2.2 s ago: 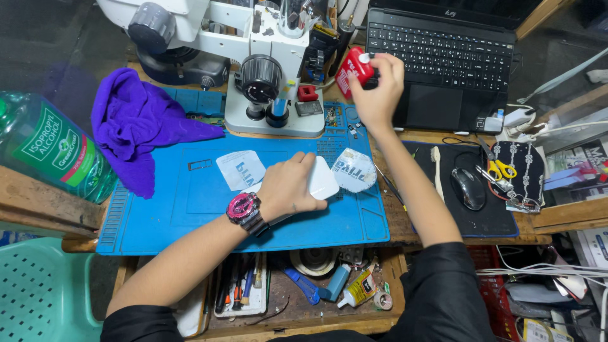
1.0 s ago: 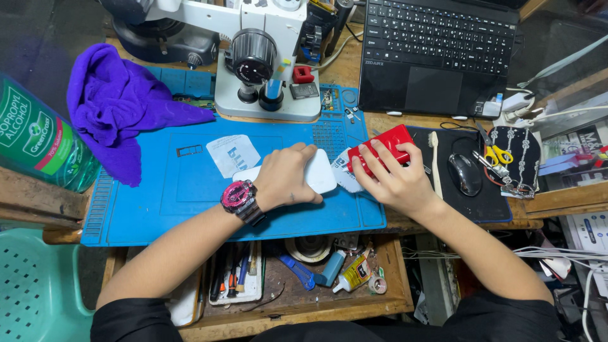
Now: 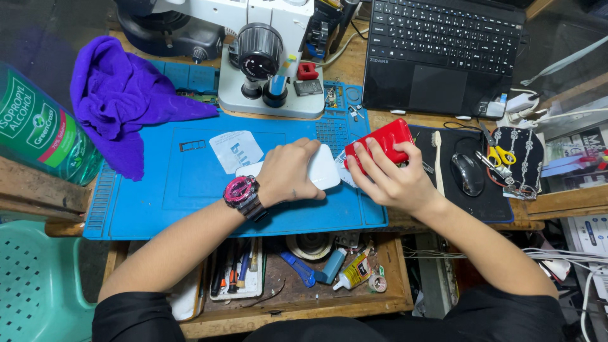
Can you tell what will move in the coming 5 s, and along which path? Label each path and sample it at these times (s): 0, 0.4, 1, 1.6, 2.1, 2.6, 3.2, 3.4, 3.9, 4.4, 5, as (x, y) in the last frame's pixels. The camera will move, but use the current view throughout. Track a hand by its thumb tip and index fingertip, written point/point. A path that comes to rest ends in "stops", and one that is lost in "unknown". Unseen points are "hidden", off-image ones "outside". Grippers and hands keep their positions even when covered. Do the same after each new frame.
red lighter fluid bottle: (379, 143) (380, 137) (354, 49) (357, 54) stops
thin printed plastic pry card: (346, 169) (346, 169) (346, 169) (346, 169) (364, 167) (363, 168) (365, 166) (366, 165) (369, 166) (370, 167) (397, 169)
right hand: (364, 165)/(355, 156) (367, 156)/(357, 145) (352, 43)/(366, 33) (359, 117)/(360, 114) (355, 158)/(348, 160) (349, 163)/(345, 166) (346, 160)/(343, 166) (345, 159)/(343, 166) (345, 158)/(342, 165) (344, 157)/(342, 166) (369, 157)/(365, 164)

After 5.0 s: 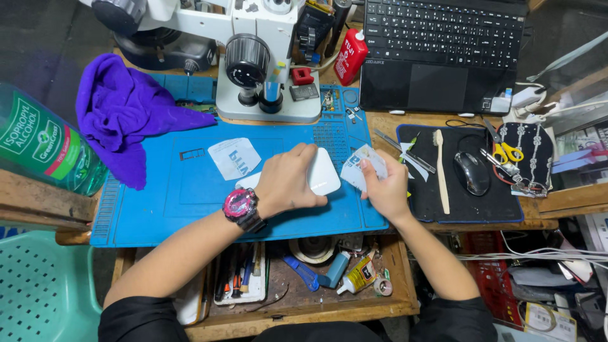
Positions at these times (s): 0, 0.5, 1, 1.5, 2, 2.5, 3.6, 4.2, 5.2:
thin printed plastic pry card: (363, 168) (365, 176) (363, 177) (352, 166) (349, 165) (370, 162) (367, 180) (362, 182) (359, 183)
left hand: (324, 200)/(313, 155) (326, 202)/(318, 153) (325, 201)/(316, 154) (325, 202)/(317, 153) (324, 202)/(317, 153) (327, 201)/(317, 155) (324, 195)/(316, 142) (329, 205)/(323, 166) (329, 206)/(326, 170)
right hand: (362, 159)/(359, 166) (362, 169)/(362, 174) (360, 172)/(359, 175) (348, 160)/(349, 164) (345, 160)/(347, 165) (369, 155)/(368, 160) (353, 179)/(355, 173) (352, 181)/(354, 180) (351, 176)/(354, 179)

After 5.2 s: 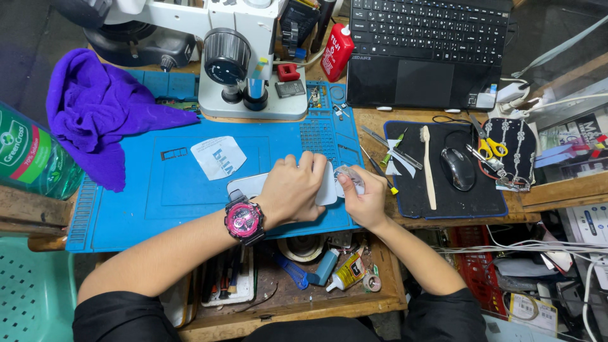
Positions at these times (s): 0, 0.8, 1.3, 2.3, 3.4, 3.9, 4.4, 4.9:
thin printed plastic pry card: (349, 181) (349, 179) (348, 178) (348, 176) (348, 174) (348, 173) (348, 171) (347, 168)
right hand: (340, 173)/(344, 176) (340, 172)/(343, 178) (339, 171)/(343, 178) (339, 169)/(342, 175) (338, 167)/(341, 172) (339, 167)/(342, 173) (338, 166)/(339, 168) (336, 163)/(336, 166)

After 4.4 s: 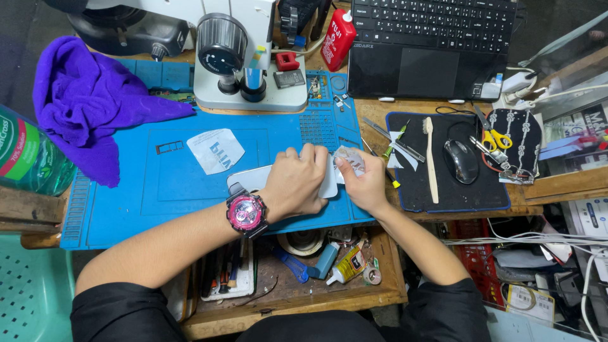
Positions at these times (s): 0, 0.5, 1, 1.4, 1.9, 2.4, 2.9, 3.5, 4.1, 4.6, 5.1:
white smartphone: (283, 182) (283, 182) (285, 184) (288, 195) stops
thin printed plastic pry card: (349, 163) (347, 161) (349, 161) (353, 176) (353, 180) (353, 176) (351, 177) (349, 175) stops
left hand: (320, 196)/(314, 161) (320, 196)/(314, 160) (321, 207)/(313, 157) (293, 216)/(288, 167) (292, 218)/(288, 172) stops
right hand: (338, 158)/(339, 160) (336, 156)/(336, 158) (342, 158)/(338, 163) (347, 172)/(346, 172) (351, 175)/(349, 175) (349, 172)/(350, 172) (351, 171)/(348, 172) (348, 173)/(348, 172) (347, 171)/(345, 170) stops

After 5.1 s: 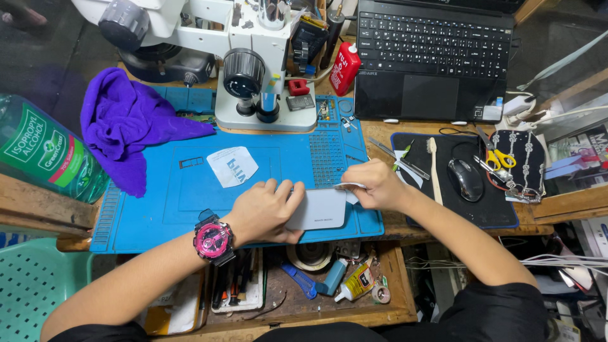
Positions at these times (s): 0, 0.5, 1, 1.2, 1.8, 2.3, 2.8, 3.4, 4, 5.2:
thin printed plastic pry card: (351, 189) (349, 188) (345, 189) (335, 187) (336, 190) (335, 187) (338, 186) (338, 194) (338, 194) (332, 195)
left hand: (297, 231)/(295, 186) (297, 230)/(296, 185) (295, 234)/(294, 187) (297, 233)/(293, 185) (295, 234)/(294, 187) (295, 233)/(294, 186) (300, 230)/(296, 185) (295, 236)/(294, 188) (293, 238)/(295, 190) (285, 233)/(271, 186)
right hand: (350, 186)/(348, 186) (349, 186)/(347, 186) (346, 186)/(340, 185) (339, 188)/(334, 185) (337, 189)/(336, 187) (334, 190)/(335, 188) (339, 190)/(339, 186) (352, 197)/(340, 192) (343, 196)/(341, 195) (340, 200)/(332, 194)

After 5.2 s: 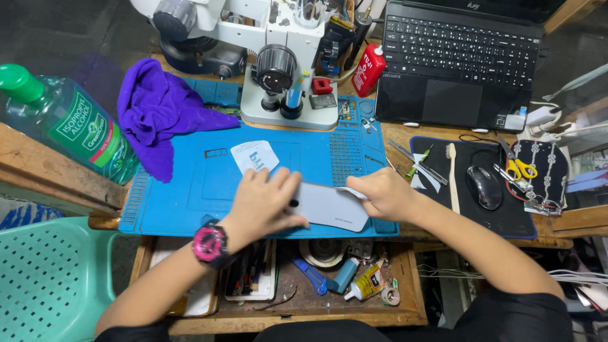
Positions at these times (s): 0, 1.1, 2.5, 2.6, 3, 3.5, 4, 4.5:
white smartphone: (321, 204) (325, 184) (328, 185) (332, 189) (321, 193) stops
thin printed plastic pry card: (353, 192) (359, 202) (365, 199) (368, 200) (361, 201) stops
left hand: (305, 225)/(295, 178) (325, 151)/(327, 154) (328, 149)/(337, 144) (316, 160)/(333, 129) (296, 134)/(321, 146) (307, 141)/(323, 149) stops
right hand: (360, 197)/(354, 190) (359, 193)/(357, 197) (362, 189)/(358, 191) (362, 193)/(359, 195) (353, 199)/(350, 208) stops

